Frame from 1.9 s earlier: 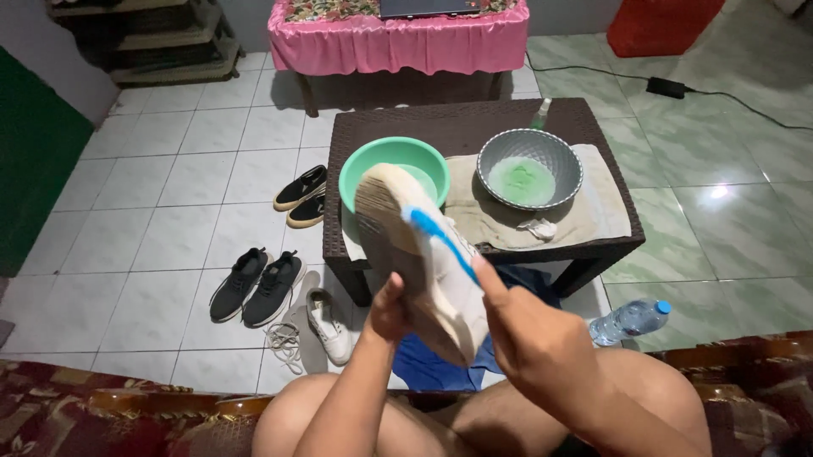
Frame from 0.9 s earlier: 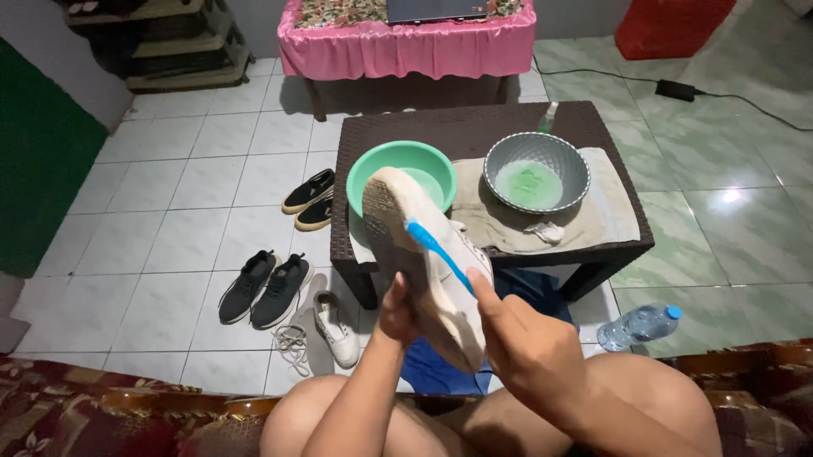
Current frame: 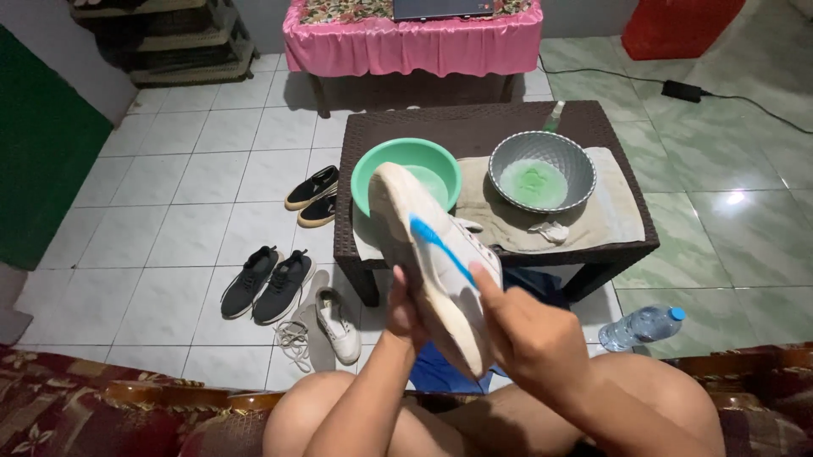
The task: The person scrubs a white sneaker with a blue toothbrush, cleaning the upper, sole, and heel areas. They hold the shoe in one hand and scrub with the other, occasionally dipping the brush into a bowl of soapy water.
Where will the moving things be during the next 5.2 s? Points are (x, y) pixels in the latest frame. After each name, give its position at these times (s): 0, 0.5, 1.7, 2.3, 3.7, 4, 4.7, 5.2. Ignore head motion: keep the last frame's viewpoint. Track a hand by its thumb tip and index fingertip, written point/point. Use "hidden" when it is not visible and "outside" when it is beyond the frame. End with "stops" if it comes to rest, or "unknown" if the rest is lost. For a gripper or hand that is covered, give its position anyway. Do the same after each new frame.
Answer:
white sneaker: (434, 267) (439, 266) (437, 272) (426, 256) (442, 274) (451, 260) (462, 259) (438, 260)
blue toothbrush: (450, 254) (438, 271) (456, 223) (476, 234) (518, 270) (528, 279) (489, 285) (479, 267)
left hand: (395, 268)/(450, 247) (393, 248)/(442, 250) (416, 277)/(440, 266) (412, 282)/(417, 251) (470, 305)/(446, 283) (477, 303)/(452, 285) (481, 308)/(436, 238) (441, 303)/(402, 251)
right hand: (492, 306)/(476, 271) (498, 306)/(468, 276) (503, 271)/(482, 245) (500, 282)/(493, 248) (477, 317)/(484, 227) (485, 303)/(485, 250) (487, 285)/(484, 249) (502, 276)/(483, 253)

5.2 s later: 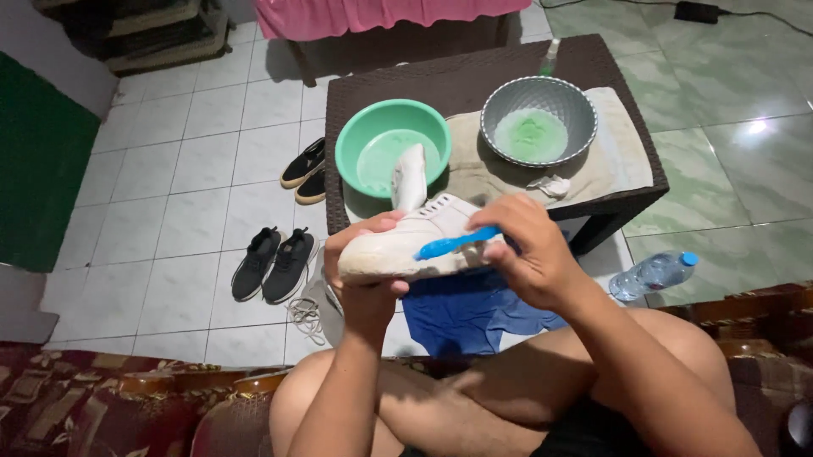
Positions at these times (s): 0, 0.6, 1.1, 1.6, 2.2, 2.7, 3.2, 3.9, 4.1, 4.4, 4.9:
white sneaker: (413, 239) (406, 233) (404, 233) (402, 232) (399, 230) (408, 232) (406, 229) (404, 235) (402, 232) stops
blue toothbrush: (460, 241) (458, 241) (453, 243) (466, 232) (478, 221) (454, 243) (473, 220) (466, 238) (461, 240) (465, 237) (456, 237)
left hand: (418, 285)/(375, 232) (431, 284)/(376, 245) (426, 272)/(370, 240) (428, 268)/(374, 243) (447, 254)/(402, 236) (457, 247)/(422, 234) (448, 246)/(411, 233) (453, 265)/(407, 249) (440, 265)/(393, 244) (425, 261)/(375, 238) (423, 268)/(370, 241)
right hand: (483, 250)/(465, 225) (470, 229)/(471, 244) (465, 229)/(470, 237) (472, 224)/(475, 239) (488, 213)/(504, 215) (461, 237)/(486, 226) (481, 215)/(505, 211) (476, 229)/(480, 235) (468, 232)/(470, 240) (470, 229)/(470, 237) (462, 228)/(463, 243)

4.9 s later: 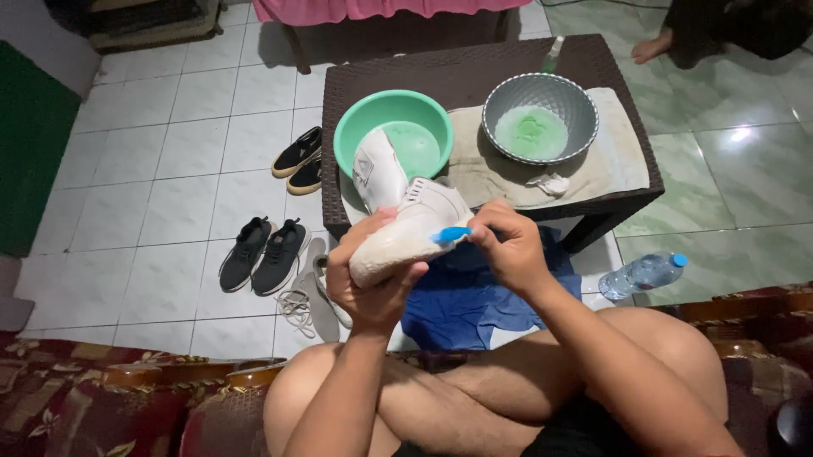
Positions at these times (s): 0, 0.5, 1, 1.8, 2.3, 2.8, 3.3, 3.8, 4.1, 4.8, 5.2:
blue toothbrush: (461, 232) (469, 227) (473, 229) (468, 235) (481, 229) (477, 224) (467, 236) (468, 213) (465, 221) (472, 221) (478, 223)
left hand: (434, 263)/(379, 233) (443, 248)/(392, 226) (456, 254)/(411, 233) (468, 263)/(428, 240) (461, 257)/(416, 236) (462, 259)/(415, 237) (450, 259)/(402, 237) (433, 245)/(386, 227) (443, 248)/(395, 229) stops
right hand: (468, 224)/(467, 238) (476, 220)/(478, 232) (480, 221)/(484, 228) (471, 231)/(478, 233) (486, 223)/(488, 228) (482, 219)/(485, 227) (468, 231)/(469, 237) (479, 214)/(481, 228) (472, 218)/(474, 232) (478, 219)/(480, 228) (482, 219)/(484, 226)

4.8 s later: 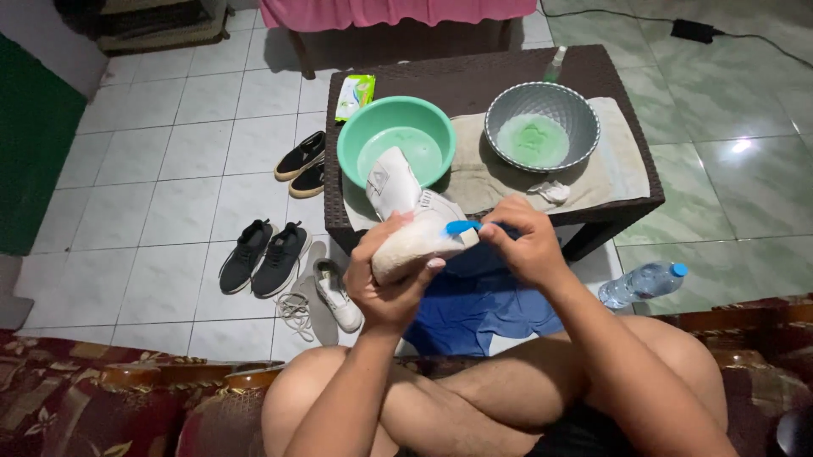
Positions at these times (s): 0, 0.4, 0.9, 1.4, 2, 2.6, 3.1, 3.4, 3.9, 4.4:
blue toothbrush: (473, 226) (478, 228) (466, 231) (486, 226) (468, 247) (458, 245) (486, 212) (479, 227) (484, 222) (471, 233)
left hand: (446, 257)/(398, 234) (446, 255)/(399, 234) (441, 261)/(391, 235) (471, 264)/(430, 242) (465, 255)/(429, 237) (459, 245)/(424, 230) (448, 249)/(406, 232) (450, 258)/(408, 237) (446, 259)/(404, 235) (457, 267)/(411, 241)
right hand: (479, 224)/(481, 233) (482, 224)/(485, 232) (470, 230)/(473, 236) (490, 226)/(507, 216) (480, 240)/(504, 230) (471, 238)/(493, 231) (497, 212)/(504, 212) (481, 226)/(485, 229) (491, 223)/(493, 227) (476, 233)/(476, 238)

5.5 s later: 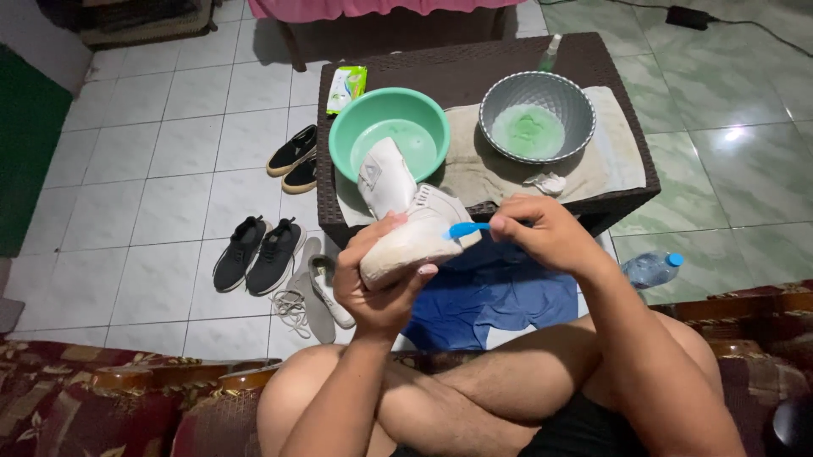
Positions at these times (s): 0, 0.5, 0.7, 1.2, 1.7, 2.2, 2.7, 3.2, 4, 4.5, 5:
blue toothbrush: (478, 227) (472, 228) (478, 236) (480, 230) (468, 259) (482, 236) (462, 247) (465, 243) (461, 241) (450, 243) (463, 231)
left hand: (439, 264)/(390, 240) (444, 267)/(393, 243) (451, 269)/(400, 244) (464, 265)/(422, 246) (465, 255)/(434, 240) (461, 247)/(431, 235) (467, 249)/(438, 239) (470, 251)/(438, 240) (456, 245)/(420, 231) (456, 241)/(421, 228) (453, 253)/(413, 235)
right hand: (490, 218)/(499, 241) (483, 222)/(486, 242) (487, 224)/(490, 243) (487, 223)/(487, 238) (481, 248)/(490, 237) (497, 229)/(515, 216) (476, 239)/(501, 227) (481, 234)/(502, 224) (479, 235)/(505, 217) (469, 238)/(491, 225) (481, 225)/(490, 224)

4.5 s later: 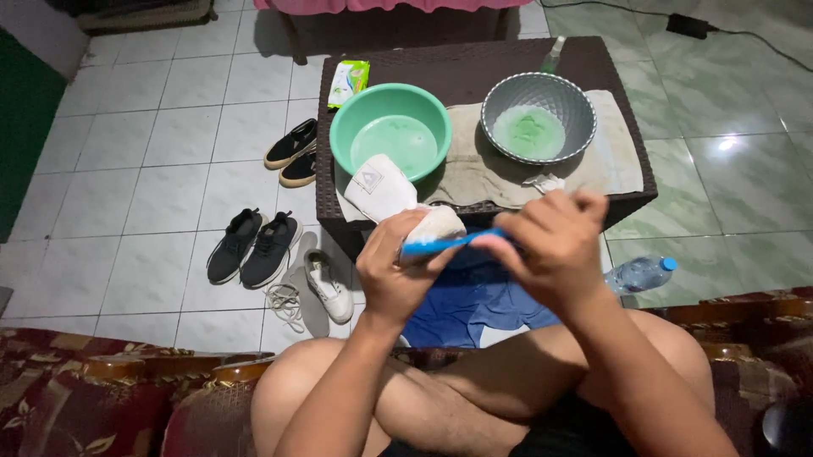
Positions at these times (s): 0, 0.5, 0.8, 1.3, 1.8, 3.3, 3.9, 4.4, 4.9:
blue toothbrush: (455, 241) (468, 230) (456, 252) (469, 226) (479, 229) (469, 228) stops
left hand: (461, 239)/(427, 225) (459, 251)/(419, 232) (463, 264)/(423, 240) (449, 258)/(407, 235) (442, 253)/(395, 227) (440, 248)/(397, 228) (445, 252)/(401, 229) (448, 254)/(403, 233) (443, 252)/(397, 229)
right hand: (475, 237)/(496, 224) (487, 224)/(495, 223) (474, 240)/(475, 243) (489, 219)/(484, 233) (494, 221)/(498, 248) (485, 220)/(499, 250) (484, 220)/(496, 248) (476, 222)/(492, 254) (474, 222)/(495, 253)

